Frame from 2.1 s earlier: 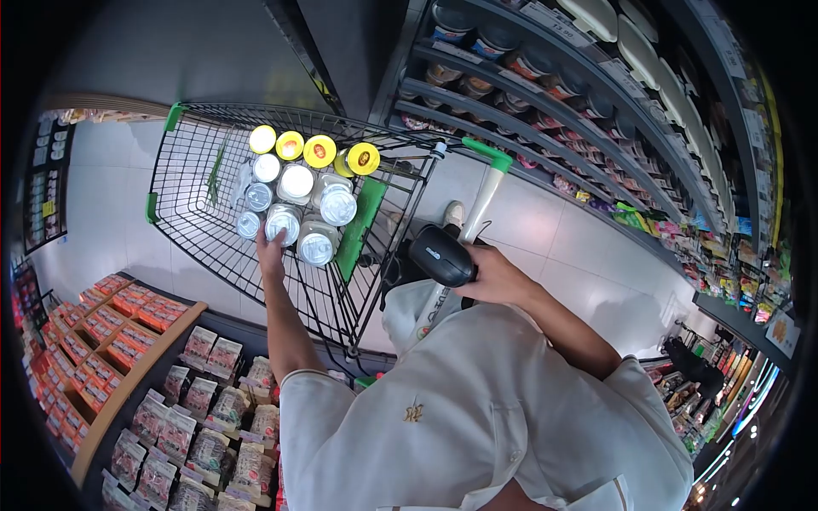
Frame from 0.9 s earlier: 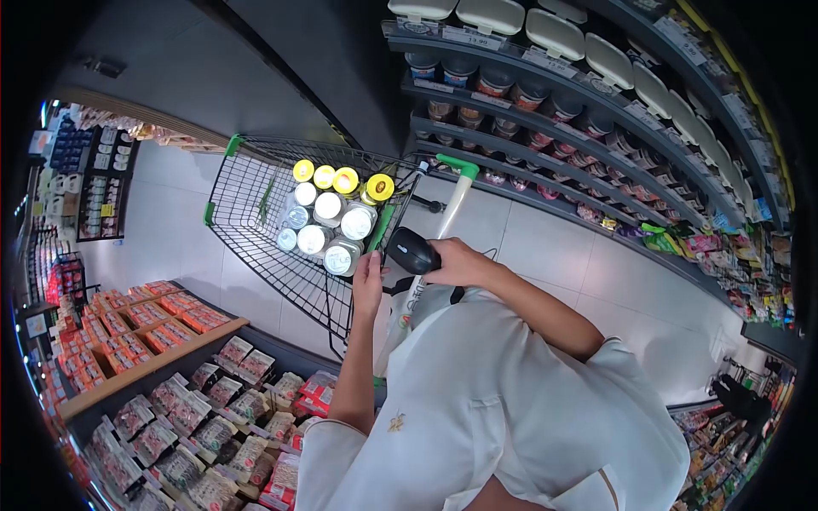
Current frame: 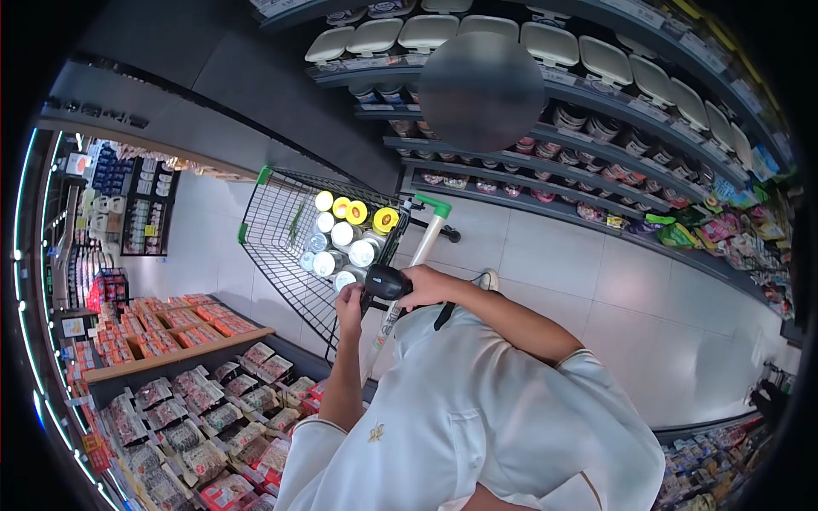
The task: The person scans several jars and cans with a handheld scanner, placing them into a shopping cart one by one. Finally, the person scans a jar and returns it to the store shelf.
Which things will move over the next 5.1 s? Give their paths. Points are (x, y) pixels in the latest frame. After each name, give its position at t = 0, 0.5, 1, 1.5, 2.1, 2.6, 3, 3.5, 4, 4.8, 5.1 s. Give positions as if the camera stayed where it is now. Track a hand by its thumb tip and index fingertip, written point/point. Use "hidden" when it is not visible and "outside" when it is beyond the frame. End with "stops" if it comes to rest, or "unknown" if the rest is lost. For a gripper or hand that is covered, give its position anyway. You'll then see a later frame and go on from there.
black handheld barcode scanner: (386, 282) (419, 302) (441, 333) (463, 349) (559, 358) (658, 401) (667, 386) (661, 362) (664, 321) (692, 272) (694, 269)
yellow-lidded jar with red fruit label: (383, 221) (383, 221) (436, 248) (434, 259) (416, 260) (519, 283) (533, 285) (543, 272) (537, 263) (591, 255) (599, 258)
left hand: (358, 286)/(361, 283) (383, 300)/(381, 296) (431, 262)/(419, 239) (443, 272)/(432, 247) (463, 303)/(440, 283) (597, 384)/(602, 336) (610, 354)/(637, 330) (611, 285)/(640, 273) (594, 257)/(616, 239) (665, 268)/(643, 226) (632, 244)/(635, 227)
right hand: (402, 304)/(400, 293) (427, 328)/(429, 313) (445, 359)/(452, 338) (466, 376)/(472, 355) (552, 388)/(556, 363) (632, 428)/(645, 396) (639, 417)/(651, 376) (655, 395)/(661, 361) (659, 357)/(661, 319) (678, 295)/(679, 254) (682, 293)/(677, 251)

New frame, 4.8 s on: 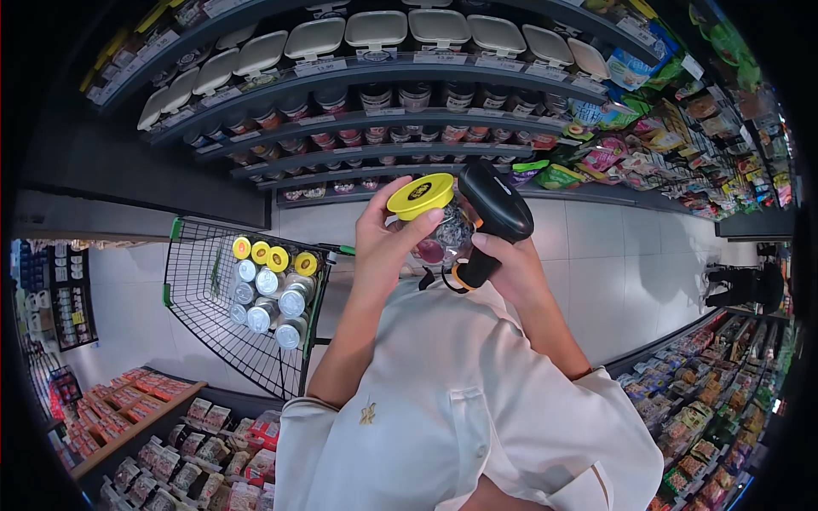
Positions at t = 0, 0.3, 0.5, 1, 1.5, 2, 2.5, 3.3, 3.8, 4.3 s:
black handheld barcode scanner: (495, 204) (498, 200) (491, 197) (439, 194) (416, 184) (351, 102) outside outside outside (346, 98)
yellow-lidded jar with red fruit label: (432, 224) (436, 226) (432, 231) (385, 229) (347, 176) (288, 93) outside outside outside outside
left hand: (435, 213)/(412, 178) (379, 203)/(400, 183) (381, 219)/(404, 199) (345, 234)/(372, 216) (320, 186)/(336, 170) (256, 99)/(265, 91) (138, 7)/(156, 6) outside outside (279, 257)/(279, 255)
right hand: (476, 237)/(474, 190) (481, 233)/(471, 188) (476, 240)/(463, 195) (424, 243)/(419, 191) (406, 230)/(404, 196) (367, 135)/(326, 70) (217, 28)/outside (175, 2)/outside (179, 3)/outside (353, 129)/(335, 112)

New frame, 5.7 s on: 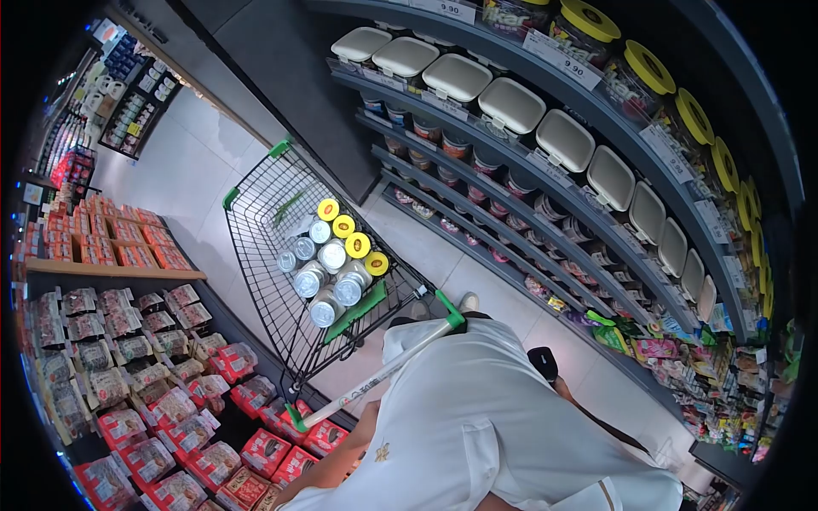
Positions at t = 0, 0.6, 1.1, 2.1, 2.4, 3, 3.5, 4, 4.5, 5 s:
black handheld barcode scanner: (542, 364) (541, 363) (541, 363) (542, 346) (543, 345) (510, 314) (512, 347) (510, 358) (504, 331) (574, 413)
yellow-lidded jar of dark fruit: (358, 245) (358, 245) (358, 245) (358, 245) (358, 245) (358, 245) (361, 245) (355, 244) (410, 309) (501, 364)
left hand: (400, 409)/(400, 399) (394, 408)/(392, 402) (392, 417)/(387, 408) (410, 425)/(404, 416) (414, 430)/(410, 419) (342, 300)/(338, 301) (368, 259)/(349, 231) (362, 253)/(351, 230) (392, 316)/(402, 269) (507, 374)/(522, 344)
right hand: (534, 386)/(531, 374) (535, 376)/(535, 377) (536, 378)/(538, 376) (536, 363)/(539, 360) (541, 362)/(542, 360) (507, 336)/(512, 325) (501, 364)/(510, 358) (496, 372)/(507, 368) (478, 358)/(485, 319) (544, 433)/(562, 393)

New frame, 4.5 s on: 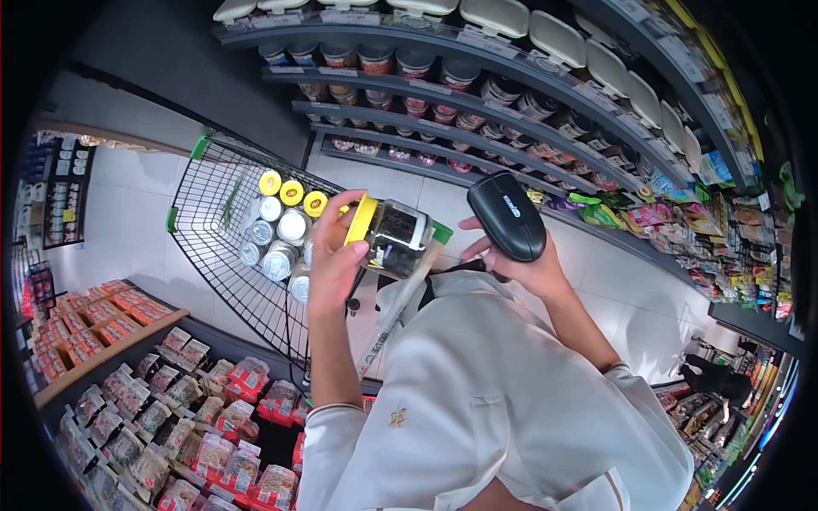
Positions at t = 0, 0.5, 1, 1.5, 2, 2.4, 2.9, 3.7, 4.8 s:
black handheld barcode scanner: (506, 217) (616, 290) (631, 338) (646, 299) (651, 276) (645, 266) (610, 244) (550, 128) (533, 94)
yellow-lidded jar of dark fruit: (387, 236) (548, 275) (590, 297) (623, 291) (627, 269) (613, 247) (563, 221) (478, 69) hidden
left hand: (368, 246)/(360, 189) (531, 266)/(531, 228) (590, 273)/(593, 253) (615, 300)/(607, 251) (635, 303)/(614, 225) (617, 282)/(593, 202) (570, 253)/(538, 189) (514, 117)/(451, 53) unknown
right hand: (489, 260)/(479, 212) (593, 323)/(596, 271) (631, 366)/(632, 336) (633, 329)/(632, 306) (636, 306)/(639, 267) (626, 297)/(630, 255) (588, 278)/(589, 236) (546, 186)/(543, 126) (538, 139)/(520, 99)

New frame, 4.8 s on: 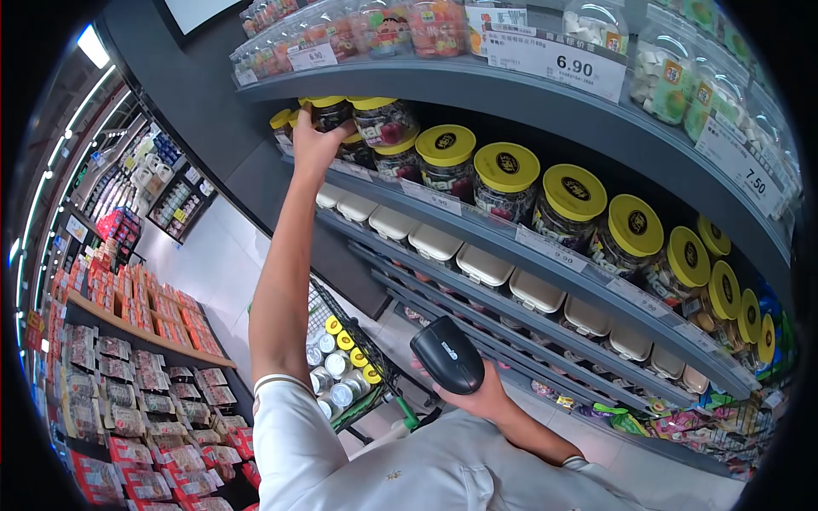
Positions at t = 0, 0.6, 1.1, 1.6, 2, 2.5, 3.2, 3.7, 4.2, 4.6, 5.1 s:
black handheld barcode scanner: (447, 355) (442, 351) (408, 366) (394, 406) (392, 410) (376, 390) (380, 399) (433, 426) (446, 478) (462, 491) (500, 466)
silver-lidded clear jar with magenta label: (336, 364) (336, 364) (336, 364) (332, 359) (336, 360) (331, 353) (361, 384) (391, 408) (381, 425) (394, 439) (448, 431)
left hand: (351, 123)/(327, 102) (356, 123)/(327, 92) (313, 258)/(304, 256) (341, 365)/(335, 357) (341, 364)/(333, 353) (324, 355)/(316, 337) (340, 374)/(350, 357) (367, 413)/(392, 375) (342, 410)/(412, 407) (356, 443)/(417, 414) (428, 430)/(445, 411)
right hand: (436, 388)/(432, 358) (429, 383)/(420, 356) (397, 391)/(391, 375) (384, 428)/(392, 418) (377, 427)/(388, 421) (362, 410)/(369, 396) (358, 418)/(373, 388) (408, 448)/(418, 410) (442, 504)/(443, 478) outside (474, 489)/(483, 460)

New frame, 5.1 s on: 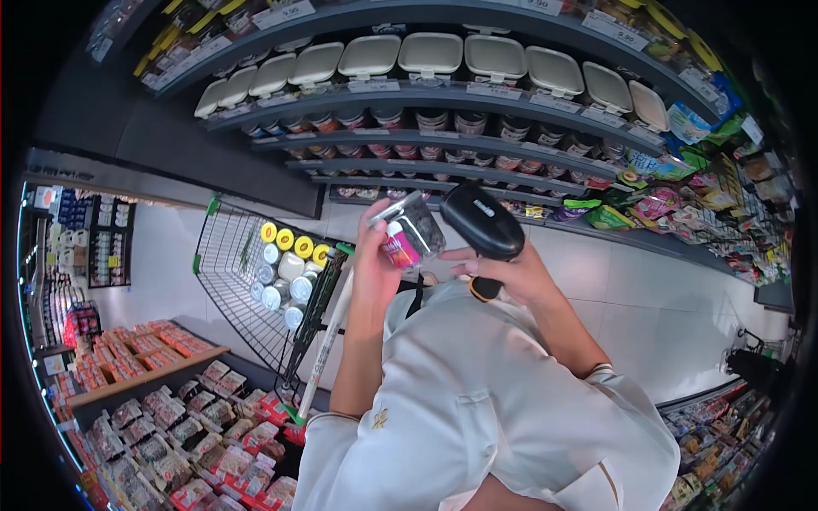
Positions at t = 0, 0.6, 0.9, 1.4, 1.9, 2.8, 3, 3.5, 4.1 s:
black handheld barcode scanner: (482, 222) (462, 235) (442, 239) (404, 207) (357, 154) (354, 138) (353, 138) (351, 142) (352, 202)
silver-lidded clear jar with magenta label: (409, 231) (407, 238) (400, 236) (372, 200) (335, 126) hidden hidden hidden hidden
left hand: (377, 221)/(388, 199) (412, 268)/(393, 203) (404, 267)/(379, 204) (383, 222)/(358, 182) (352, 140)/(325, 117) (349, 115)/(344, 110) (346, 115)/(342, 109) (343, 112)/(339, 106) (280, 215)/(281, 215)
right hand: (469, 265)/(458, 227) (444, 278)/(446, 238) (425, 279)/(428, 253) (395, 243)/(398, 224) (363, 179)/(356, 143) (366, 155)/(360, 136) (365, 155)/(356, 136) (364, 159)/(347, 133) (363, 225)/(352, 219)

